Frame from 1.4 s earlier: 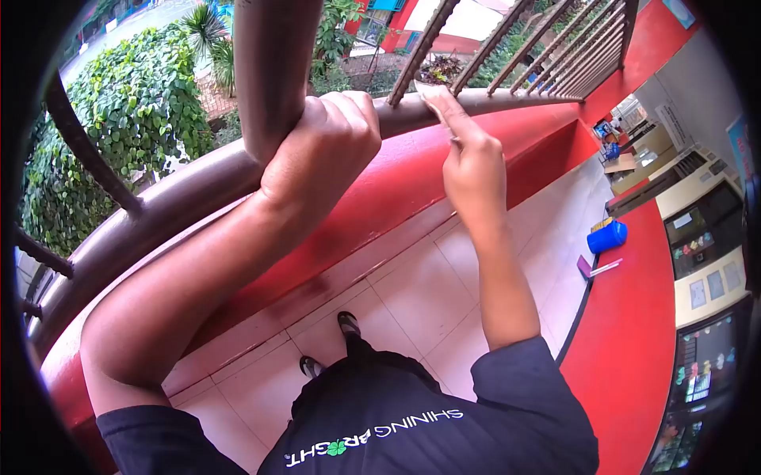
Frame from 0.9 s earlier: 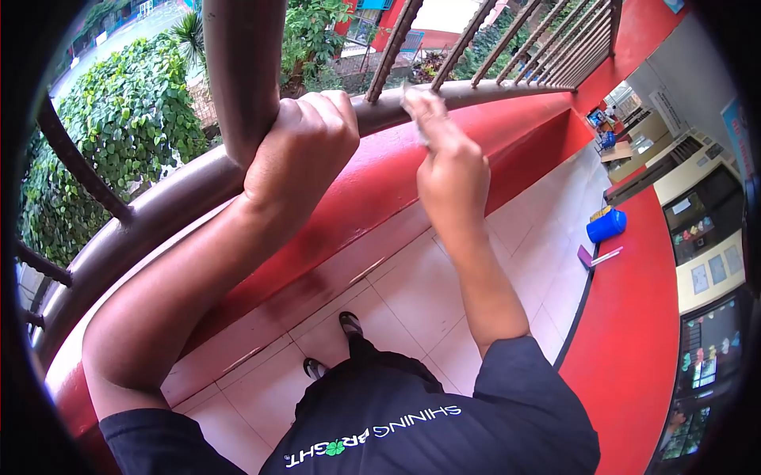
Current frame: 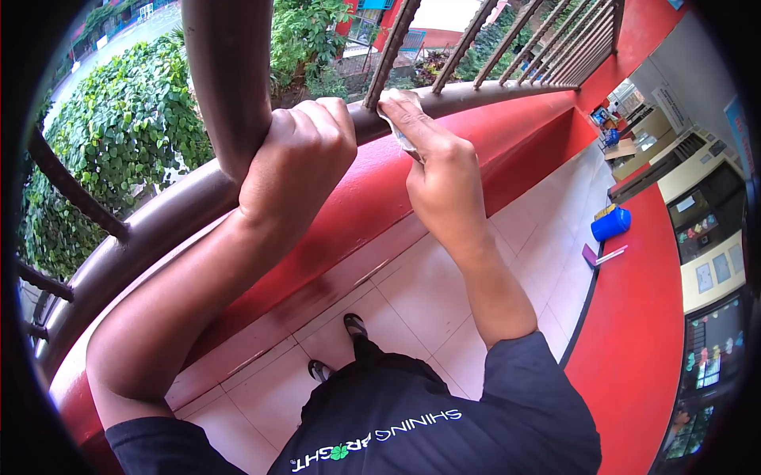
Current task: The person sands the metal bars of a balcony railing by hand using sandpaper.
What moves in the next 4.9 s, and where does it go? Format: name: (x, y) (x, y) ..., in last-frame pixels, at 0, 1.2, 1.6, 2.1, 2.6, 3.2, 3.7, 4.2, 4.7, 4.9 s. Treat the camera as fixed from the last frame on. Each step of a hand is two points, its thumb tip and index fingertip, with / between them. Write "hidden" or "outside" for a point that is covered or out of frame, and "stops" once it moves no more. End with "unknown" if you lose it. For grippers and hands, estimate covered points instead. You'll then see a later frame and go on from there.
small piece of brown sandpaper: (397, 118) (524, 168) (522, 158) (489, 106) (435, 104) (409, 111) (420, 92) (410, 93) (386, 93) (385, 94)
left hand: (308, 115)/(307, 128) (310, 111)/(304, 120) (309, 109)/(304, 120) (345, 150)/(359, 113) (289, 173)/(218, 147) (283, 147)/(212, 178) stops
right hand: (425, 130)/(394, 96) (521, 165)/(509, 147) (526, 159)/(516, 153) (484, 114)/(482, 99) (437, 141)/(431, 98) (412, 152)/(404, 103) (422, 106)/(412, 82) (404, 103)/(390, 87) (385, 103)/(374, 99) (395, 108)/(385, 96)

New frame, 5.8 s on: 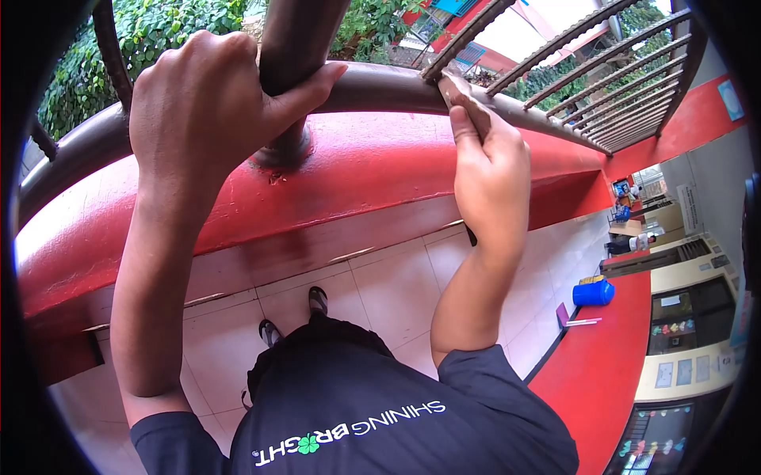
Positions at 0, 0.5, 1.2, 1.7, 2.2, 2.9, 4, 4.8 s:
small piece of brown sandpaper: (461, 100) (457, 86) (529, 196) (467, 91) (456, 88) (448, 63) (411, 116) (516, 120)
right hand: (458, 99)/(449, 92) (446, 93)/(442, 87) (533, 200)/(521, 194) (464, 128)/(467, 91) (458, 109)/(448, 83) (454, 62)/(445, 76) (424, 164)/(428, 105) (486, 122)/(504, 111)

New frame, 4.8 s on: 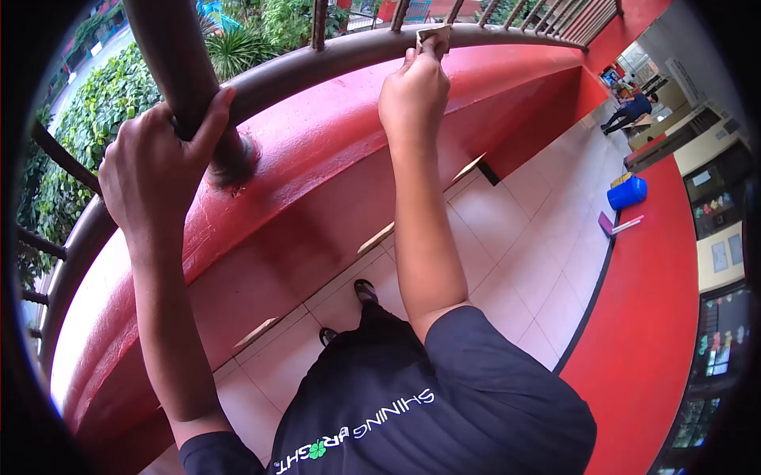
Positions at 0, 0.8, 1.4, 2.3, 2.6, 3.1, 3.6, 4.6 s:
small piece of brown sandpaper: (434, 39) (449, 40) (451, 65) (437, 63) (441, 62) (425, 50) (415, 57) (388, 57)
right hand: (404, 55)/(421, 38) (430, 38)/(421, 47) (471, 59)/(453, 57) (462, 46)/(442, 38) (456, 59)/(435, 40) (434, 36)/(432, 36) (418, 39)/(419, 33) (424, 33)/(394, 15)

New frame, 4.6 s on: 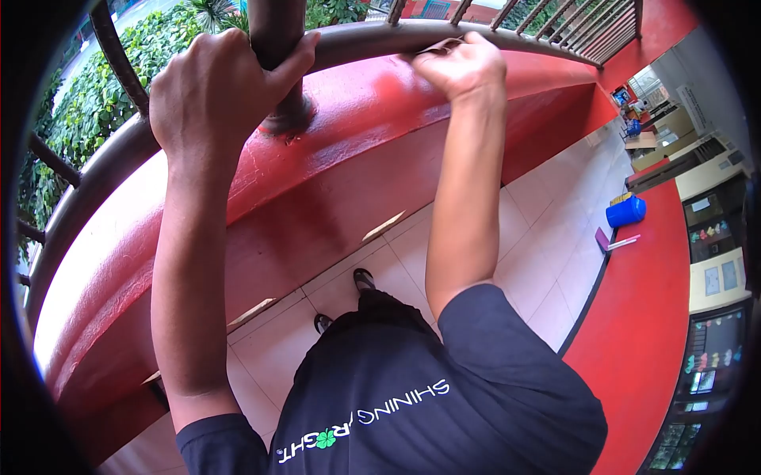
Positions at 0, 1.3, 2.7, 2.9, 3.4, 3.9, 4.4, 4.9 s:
small piece of brown sandpaper: (438, 47) (463, 60) (458, 49) (444, 50) (463, 53) (465, 51) (477, 52) (474, 49)
left hand: (317, 49)/(231, 77) (315, 49)/(233, 75) (315, 48)/(234, 77) (317, 48)/(233, 75) (316, 50)/(232, 76) (313, 48)/(235, 72) (305, 46)/(240, 69) (285, 52)/(222, 71)
right hand: (474, 32)/(448, 11) (462, 55)/(460, 43) (445, 43)/(443, 39) (432, 46)/(428, 43) (447, 48)/(444, 44) (451, 45)/(450, 41) (456, 50)/(454, 44) (458, 47)/(457, 42)

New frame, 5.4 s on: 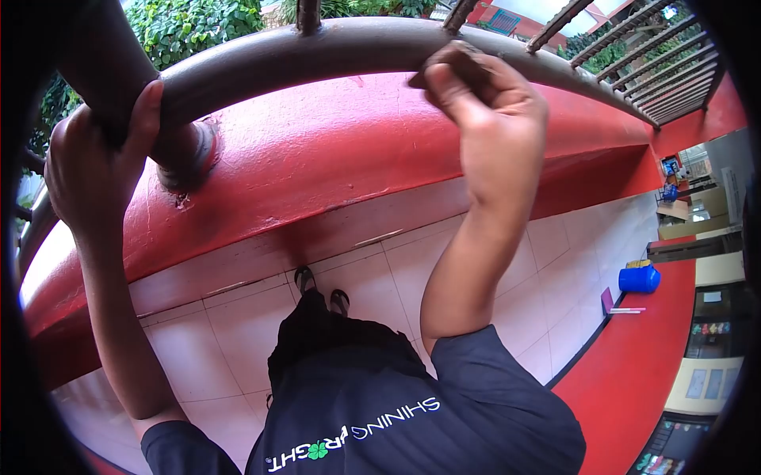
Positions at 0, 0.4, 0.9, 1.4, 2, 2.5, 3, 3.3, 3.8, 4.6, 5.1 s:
small piece of brown sandpaper: (452, 68) (464, 61) (450, 56) (422, 64) (216, 93) (268, 78) (218, 105) (280, 69) (471, 68) (421, 53) (387, 62)
left hand: (163, 87)/(116, 115) (168, 88)/(120, 120) (167, 165)/(139, 131) (165, 173)/(129, 126) (159, 160)/(141, 121) (166, 167)/(128, 128) (166, 162)/(138, 123) (163, 164)/(138, 121) (163, 166)/(137, 129) (163, 165)/(126, 123) (163, 165)/(127, 128)
right hand: (434, 66)/(431, 60) (453, 41)/(442, 37) (430, 40)/(426, 37) (411, 51)/(410, 45) (230, 83)/(232, 75) (271, 93)/(258, 69) (261, 109)/(226, 76) (292, 71)/(264, 54) (460, 60)/(456, 62) (393, 47)/(402, 47) (453, 27)/(442, 47)

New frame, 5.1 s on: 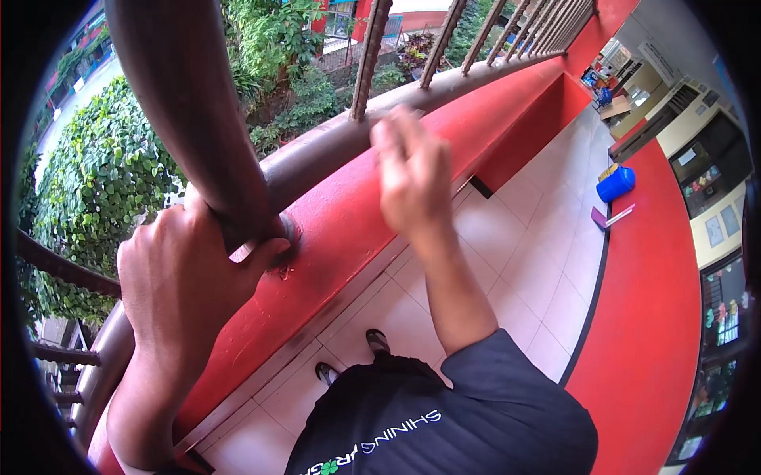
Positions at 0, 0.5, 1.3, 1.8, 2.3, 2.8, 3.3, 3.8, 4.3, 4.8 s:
small piece of brown sandpaper: (392, 122) (378, 133) (376, 126) (393, 129) (359, 149) (345, 141) (432, 108) (379, 135) (504, 151) (466, 104)
left hand: (267, 246)/(214, 227) (269, 246)/(219, 231) (261, 249)/(216, 224) (259, 250)/(214, 224) (258, 250)/(215, 227) (263, 249)/(216, 227) (255, 248)/(220, 224) (261, 247)/(223, 213) (265, 244)/(232, 219) (266, 245)/(221, 222)
right hand: (428, 87)/(421, 101) (360, 134)/(362, 148) (345, 136)/(351, 154) (380, 109)/(376, 132) (358, 128)/(366, 142) (329, 147)/(337, 170) (407, 99)/(411, 115) (367, 137)/(368, 146) (505, 156)/(502, 145) (458, 121)/(473, 83)

